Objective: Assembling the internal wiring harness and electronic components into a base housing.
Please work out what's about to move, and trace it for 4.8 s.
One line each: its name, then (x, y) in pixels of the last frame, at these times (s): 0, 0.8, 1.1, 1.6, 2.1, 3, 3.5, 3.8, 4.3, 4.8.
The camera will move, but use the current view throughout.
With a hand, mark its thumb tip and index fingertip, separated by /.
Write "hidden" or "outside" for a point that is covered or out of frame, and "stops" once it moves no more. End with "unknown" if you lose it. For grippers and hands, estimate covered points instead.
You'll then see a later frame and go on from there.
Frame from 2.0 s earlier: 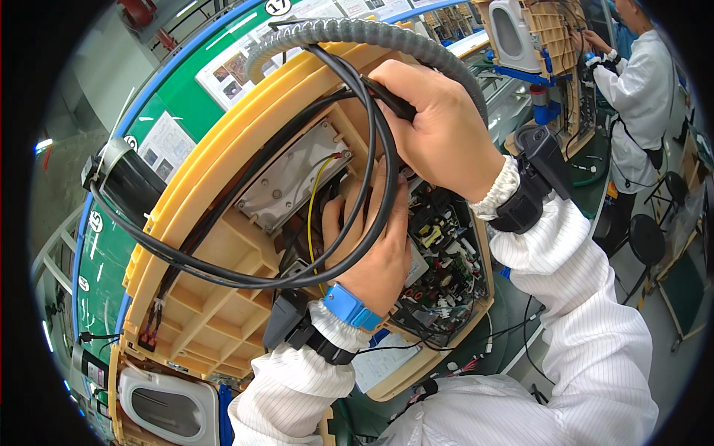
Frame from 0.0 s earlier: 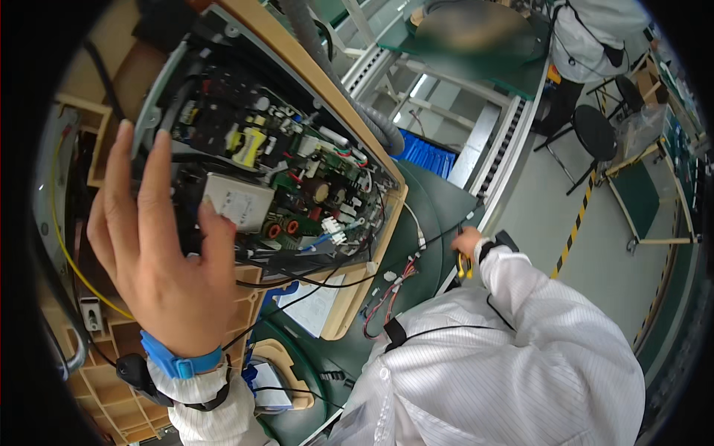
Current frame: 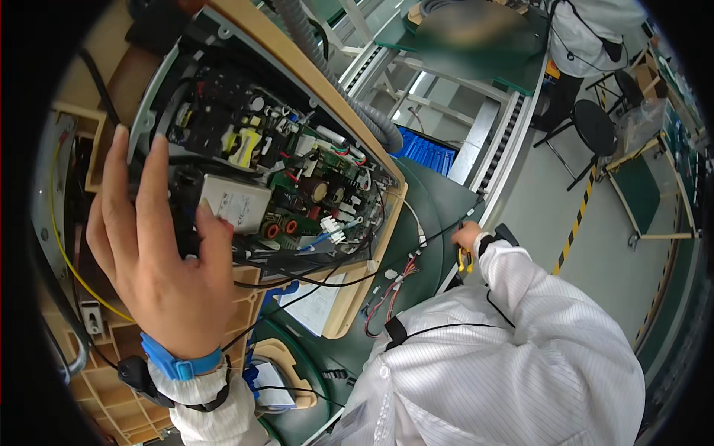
yellow-handled needle-nose pliers: (463, 252) (456, 240) (462, 190) (349, 138) (238, 147) (206, 138) (204, 133) (211, 120) (233, 104) (250, 111)
yellow-green ground wire: (64, 252) (64, 252) (75, 298) (48, 237) (58, 206) (80, 185) (90, 166) (102, 160) (115, 159) (130, 176)
left hand: (184, 203)/(169, 123) (300, 286)/(277, 250) (179, 380)/(180, 352) (129, 243)/(143, 206) (115, 161)/(115, 156) (130, 143)/(140, 147) (138, 181)/(138, 179) (183, 168)/(173, 158) (172, 174)/(183, 184) (155, 206)/(188, 172)
right hand: (455, 238)/(458, 238) (454, 247)/(444, 243) (467, 200)/(449, 194) (350, 178)/(312, 180) (227, 191)/(189, 176) (184, 192)/(168, 171) (188, 175)/(179, 169) (206, 164)/(191, 169) (230, 150)/(201, 174) (250, 150)/(217, 174)

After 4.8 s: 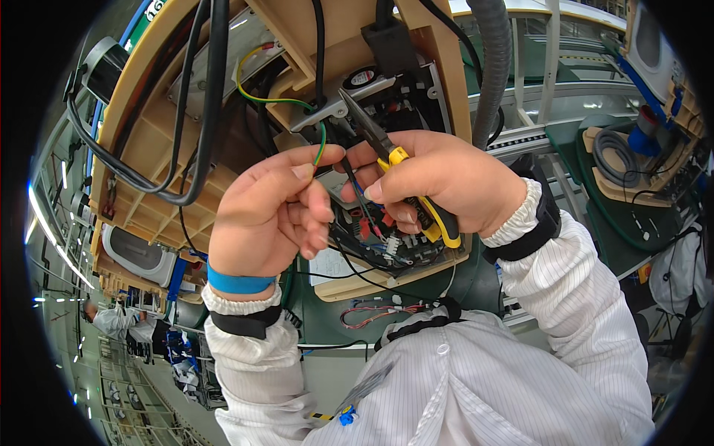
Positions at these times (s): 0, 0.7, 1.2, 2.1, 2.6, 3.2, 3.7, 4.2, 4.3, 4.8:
yellow-handled needle-nose pliers: (396, 162) (400, 168) (497, 292) (524, 327) (503, 304) (478, 309) (426, 344) (435, 314) (445, 310) (454, 280)
yellow-green ground wire: (290, 101) (295, 101) (321, 123) stops
blue and brown wire harness with white connector: hidden hidden hidden hidden (355, 330) (360, 302) (391, 300) (411, 285) (413, 281) (424, 265)
left hand: (299, 167)/(332, 159) (290, 173)/(290, 162) (277, 208)/(260, 179) (366, 305)/(371, 296) (352, 330)/(350, 314) (372, 313)/(346, 256) (377, 285)/(435, 269) (405, 289)/(424, 255) (417, 288)/(413, 255) (445, 261)/(449, 259)
right hand: (376, 194)/(349, 173) (379, 198)/(350, 170) (485, 296)/(478, 285) (516, 340)/(515, 319) (501, 329)/(488, 295) (491, 341)/(448, 303) (451, 376)/(395, 356) (460, 358)/(409, 331) (468, 352)/(417, 323) (473, 326)/(427, 297)

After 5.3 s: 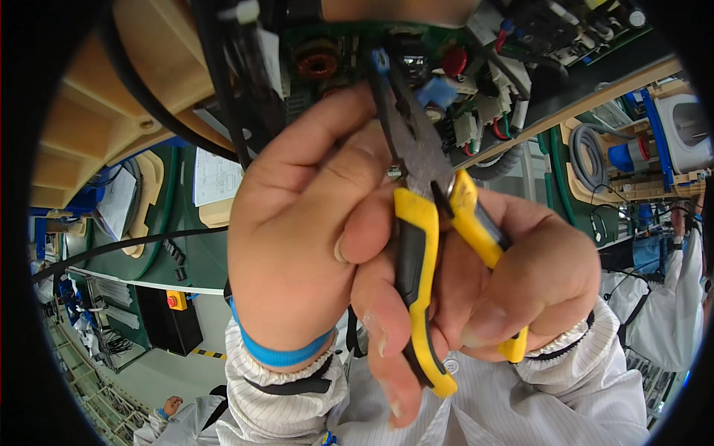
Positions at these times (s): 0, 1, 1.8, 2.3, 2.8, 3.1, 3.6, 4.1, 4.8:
yellow-handled needle-nose pliers: (433, 198) (379, 128) (380, 125) (369, 132) (397, 180) (451, 155) (382, 130) (345, 124) (377, 136)
blue and brown wire harness with white connector: (396, 134) hidden hidden hidden hidden (354, 61) hidden hidden (358, 58)
left hand: (366, 141)/(378, 94) (328, 173)/(339, 126) (401, 176)/(390, 124) (411, 169)/(395, 122) (334, 149)/(340, 101) (287, 105)/(308, 71) (238, 119)/(275, 56) (198, 12)/outside (266, 87)/(308, 44)
right hand: (494, 338)/(347, 240) (433, 307)/(290, 170) (466, 286)/(268, 154) (490, 277)/(294, 135) (433, 314)/(329, 215) (484, 228)/(403, 217) (413, 183)/(313, 167) (363, 192)/(268, 168) (405, 249)/(336, 226)

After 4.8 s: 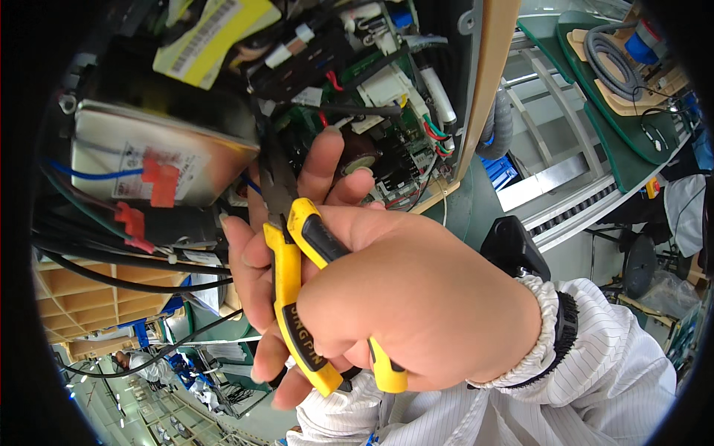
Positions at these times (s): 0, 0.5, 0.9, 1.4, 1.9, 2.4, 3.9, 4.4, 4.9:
yellow-handled needle-nose pliers: (289, 234) (312, 224) (292, 230) (301, 229) (394, 223) (376, 211) (377, 224) (382, 207) (379, 215)
blue and brown wire harness with white connector: (253, 185) (264, 195) (244, 197) (279, 220) (321, 245) (293, 228) hidden hidden hidden
left hand: (216, 242)/(238, 175) (233, 235)/(263, 169) (221, 268)/(247, 206) (234, 262)/(251, 206) (244, 204)/(269, 186) (260, 193)/(280, 216) (247, 208)/(265, 219) (248, 202)/(264, 233) (253, 196)/(265, 236)
right hand: (326, 307)/(289, 300) (338, 280)/(297, 264) (299, 321)/(254, 288) (274, 298)/(243, 288) (374, 222)/(381, 272) (355, 187)/(363, 259) (384, 260)/(369, 265) (363, 233)/(378, 250) (374, 245)/(351, 251)

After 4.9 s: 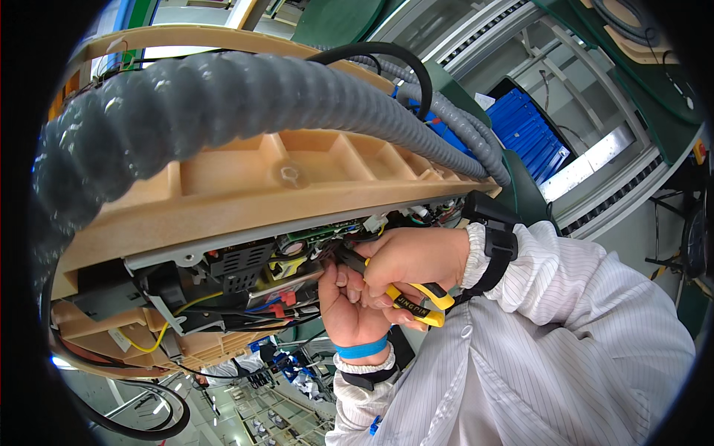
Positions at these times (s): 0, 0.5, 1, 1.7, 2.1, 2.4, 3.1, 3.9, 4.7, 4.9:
yellow-handled needle-nose pliers: (386, 281) (387, 284) (403, 292) (411, 324) (359, 304) (349, 299) (343, 301) (340, 293) (376, 286) (380, 280)
blue and brown wire harness with white connector: hidden hidden (336, 261) (358, 296) hidden hidden hidden hidden (327, 273) (330, 274)
left hand: (326, 264)/(337, 286) (322, 266)/(333, 284) (314, 260)/(328, 278) (309, 264)/(321, 265) (314, 266)/(329, 271) (310, 278)/(323, 248) (315, 288)/(321, 252) (310, 303)/(319, 272) (307, 271)/(321, 272) (308, 272)/(326, 265)
right hand: (380, 301)/(375, 300) (382, 303)/(376, 303) (386, 321)/(383, 312) (416, 368)/(390, 344) (369, 343)/(358, 340) (348, 333)/(343, 333) (340, 334)/(313, 308) (331, 315)/(322, 308) (371, 304)/(370, 314) (373, 294)/(382, 312)

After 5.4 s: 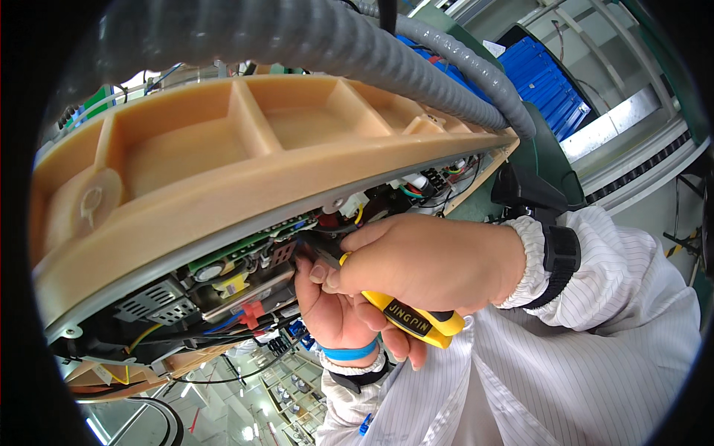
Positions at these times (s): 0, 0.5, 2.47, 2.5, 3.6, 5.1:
yellow-handled needle-nose pliers: (366, 283) (370, 276) (554, 267) (551, 267) (332, 296) (409, 332)
blue and brown wire harness with white connector: hidden hidden (358, 303) (358, 300) (313, 248) (375, 251)
left hand: (302, 258)/(315, 261) (310, 259)/(316, 258) (302, 296)/(298, 279) (302, 292)/(300, 278) (338, 287)/(333, 236) (349, 278)/(349, 215)
right hand: (333, 285)/(371, 315) (349, 290)/(389, 317) (557, 293)/(537, 280) (550, 295)/(531, 282) (314, 302)/(325, 300) (400, 366)/(402, 338)

